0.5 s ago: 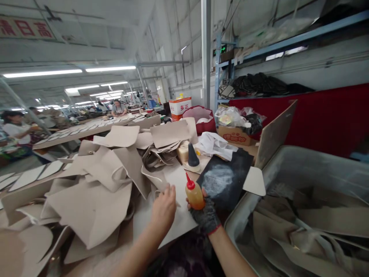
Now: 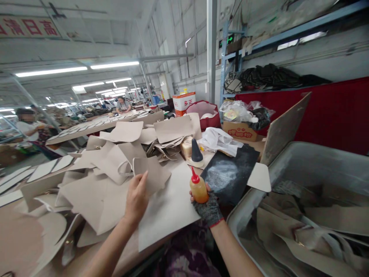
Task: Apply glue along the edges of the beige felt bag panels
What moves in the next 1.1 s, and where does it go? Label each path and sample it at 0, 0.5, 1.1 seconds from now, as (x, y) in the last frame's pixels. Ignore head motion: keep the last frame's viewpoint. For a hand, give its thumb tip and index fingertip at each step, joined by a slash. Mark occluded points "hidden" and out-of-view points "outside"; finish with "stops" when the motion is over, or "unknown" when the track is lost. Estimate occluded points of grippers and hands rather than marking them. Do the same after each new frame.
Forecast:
rectangular beige felt panel: (151, 174) (144, 193) (153, 187)
left hand: (142, 186)/(149, 172) (158, 161)/(165, 165) (164, 194)/(163, 195)

